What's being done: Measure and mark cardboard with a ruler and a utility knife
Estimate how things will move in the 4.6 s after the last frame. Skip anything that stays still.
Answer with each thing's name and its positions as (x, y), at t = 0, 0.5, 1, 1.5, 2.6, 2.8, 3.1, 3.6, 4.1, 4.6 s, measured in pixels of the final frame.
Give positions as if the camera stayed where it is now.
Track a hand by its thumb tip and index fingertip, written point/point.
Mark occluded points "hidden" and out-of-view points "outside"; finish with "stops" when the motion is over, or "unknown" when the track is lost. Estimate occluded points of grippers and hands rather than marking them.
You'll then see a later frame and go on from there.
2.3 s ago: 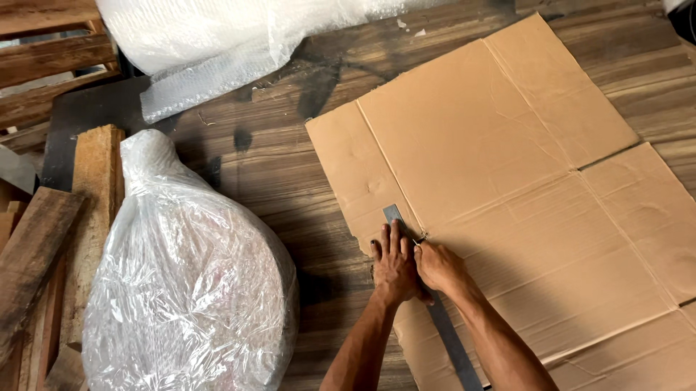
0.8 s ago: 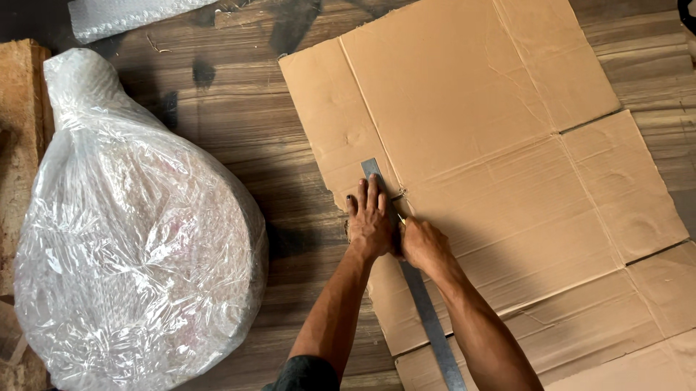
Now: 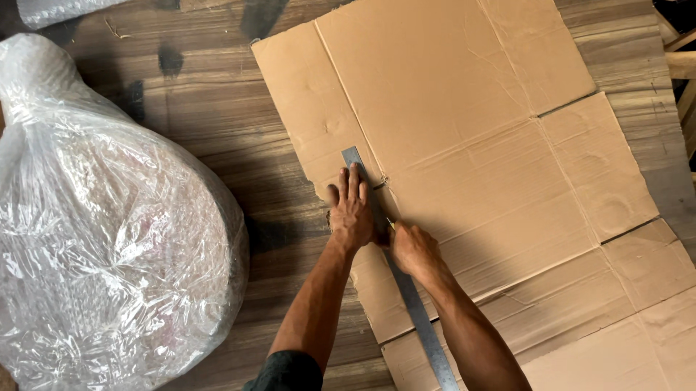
long steel ruler: (413, 301) (414, 303) (413, 304) (412, 304) (413, 307) (415, 310) (415, 309) (417, 310) stops
yellow and black utility knife: (396, 229) (398, 235) (397, 237) (397, 239) (404, 253) (405, 255) (409, 263) (414, 275) (419, 291) (423, 302)
left hand: (363, 214)/(363, 182) (368, 228)/(365, 187) (377, 240)/(381, 237) (390, 260)/(388, 234) (393, 274)/(385, 249) (391, 274)/(386, 252) (395, 277)/(388, 250) (400, 274)/(387, 250) (396, 274)/(384, 249) (391, 268)/(397, 262)
right hand: (398, 234)/(396, 240) (396, 240)/(398, 248) (399, 243)/(398, 245) (401, 247)/(398, 248) (398, 256)/(403, 264) (400, 258)/(405, 265) (404, 265)/(410, 270) (409, 276)/(413, 281) (416, 293)/(421, 299) (424, 305)/(423, 307)

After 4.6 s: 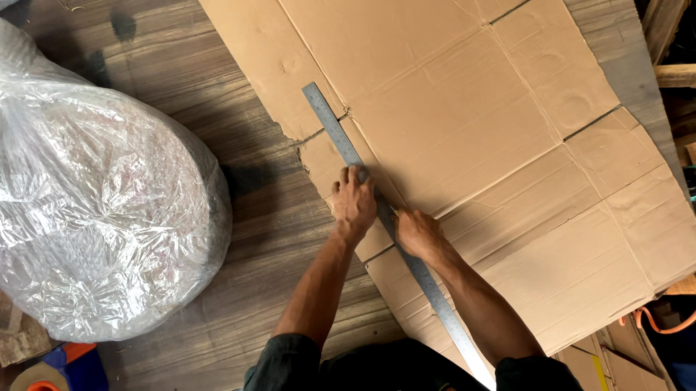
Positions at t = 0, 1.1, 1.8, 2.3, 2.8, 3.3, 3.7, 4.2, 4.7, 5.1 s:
long steel ruler: (396, 232) (397, 230) (390, 226) (390, 223) (387, 222) (386, 221) (391, 232) (401, 246) (404, 256) (416, 269)
yellow and black utility knife: (398, 217) (412, 238) (418, 251) (427, 263) (432, 274) (438, 287) (447, 273) (427, 268) (425, 266) (435, 281)
left hand: (367, 194)/(372, 188) (397, 232)/(387, 216) (398, 240)/(387, 223) (402, 247)/(387, 221) (402, 247)/(387, 219) (402, 248)/(388, 219) (403, 257)/(393, 219) (383, 254)/(350, 237) (368, 251)/(347, 239) (378, 266)/(362, 255)
right hand: (397, 218)/(400, 223) (411, 242)/(413, 242) (414, 253)/(419, 256) (422, 265)/(431, 272) (425, 276)/(435, 280) (433, 288)/(443, 295) (434, 274)/(445, 282) (413, 282)/(428, 273) (413, 284)/(427, 270) (421, 289)/(433, 280)

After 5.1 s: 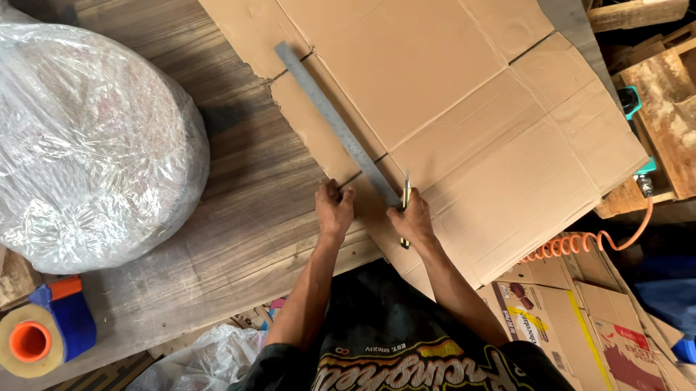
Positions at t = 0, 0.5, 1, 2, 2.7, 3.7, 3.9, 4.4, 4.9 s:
flattened brown cardboard box: (422, 89) (423, 105) (424, 105) (417, 131) (415, 142) (413, 118) (415, 119) (425, 94) (425, 94)
long steel ruler: (387, 193) (418, 189) (422, 215) (421, 221) (442, 219) (485, 136) (490, 117) (478, 50) (467, 58)
yellow and black utility knife: (406, 202) (444, 234) (447, 258) (450, 253) (471, 255) (474, 126) (430, 107) (408, 67) (416, 77)
left hand: (350, 187)/(335, 183) (356, 201)/(341, 198) (347, 205)/(349, 206) (388, 226)/(360, 204) (308, 167)/(276, 178) (345, 141)/(330, 127) (362, 137)/(343, 123) (361, 114)/(338, 101) (354, 117)/(328, 104)
right hand: (393, 210)/(404, 202) (433, 227)/(442, 237) (432, 251)/(442, 261) (433, 242)/(449, 254) (448, 245)/(464, 260) (458, 125)/(472, 134) (416, 108)/(429, 115) (387, 73)/(405, 75) (397, 83)/(415, 78)

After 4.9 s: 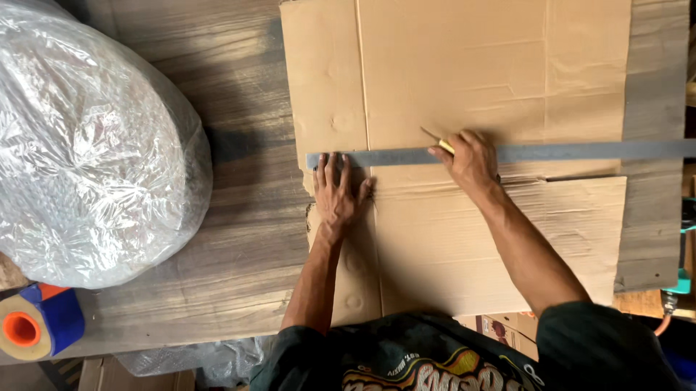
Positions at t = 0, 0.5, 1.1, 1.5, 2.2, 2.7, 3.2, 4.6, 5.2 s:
long steel ruler: (517, 153) (495, 154) (490, 144) (485, 140) stops
yellow and black utility knife: (452, 150) (407, 167) stops
right hand: (430, 151)/(452, 149) (390, 169)/(387, 153) (391, 165)/(392, 152) stops

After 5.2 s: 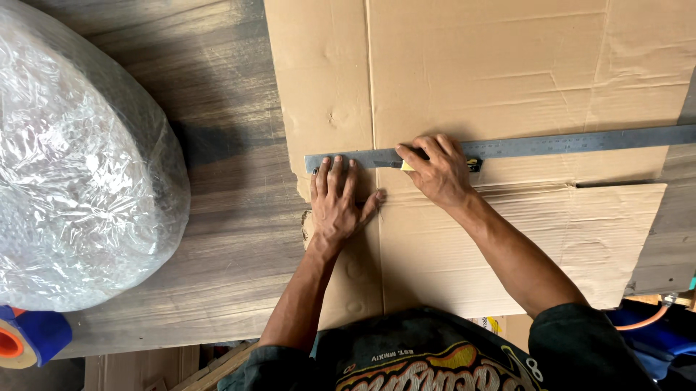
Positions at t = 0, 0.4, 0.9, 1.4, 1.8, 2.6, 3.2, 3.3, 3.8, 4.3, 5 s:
yellow and black utility knife: (419, 165) (419, 165) (418, 163) (419, 159) (418, 161) (417, 159) (399, 146) (395, 147) (394, 145) (394, 144) (332, 71)
right hand: (400, 162)/(400, 149) (397, 163)/(401, 150) (396, 163)/(399, 150) (395, 164)/(398, 147) (395, 164)/(398, 148) (393, 165)/(399, 148) (342, 156)/(332, 150) (340, 158)/(331, 154) (344, 157)/(329, 155) (341, 156)/(332, 156) (312, 140)/(315, 135)

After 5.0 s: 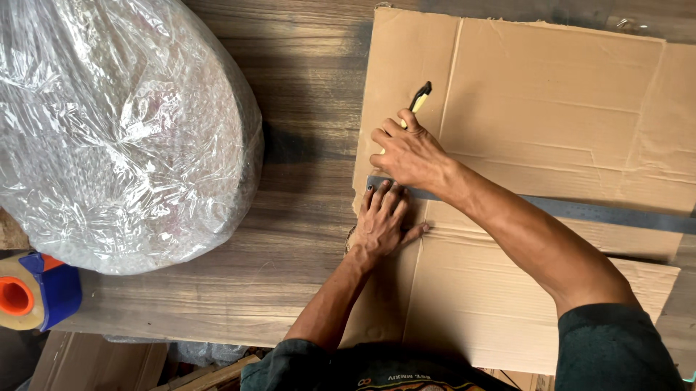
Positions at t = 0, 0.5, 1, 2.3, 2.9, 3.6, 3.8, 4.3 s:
yellow and black utility knife: (412, 111) (393, 104) (388, 101) (460, 191) (455, 186) (477, 186) (483, 190) (496, 192)
left hand: (426, 226)/(408, 192) (426, 225)/(407, 192) (425, 226)/(406, 192) (425, 226)/(404, 199) (425, 227)/(402, 205) (426, 226)/(407, 192) stops
right hand: (378, 164)/(382, 160) (371, 164)/(377, 159) (369, 164)/(375, 160) (402, 186)/(394, 182) (398, 183)/(388, 180) (426, 184)/(413, 183) (432, 187)/(422, 186) (443, 188)/(435, 190)

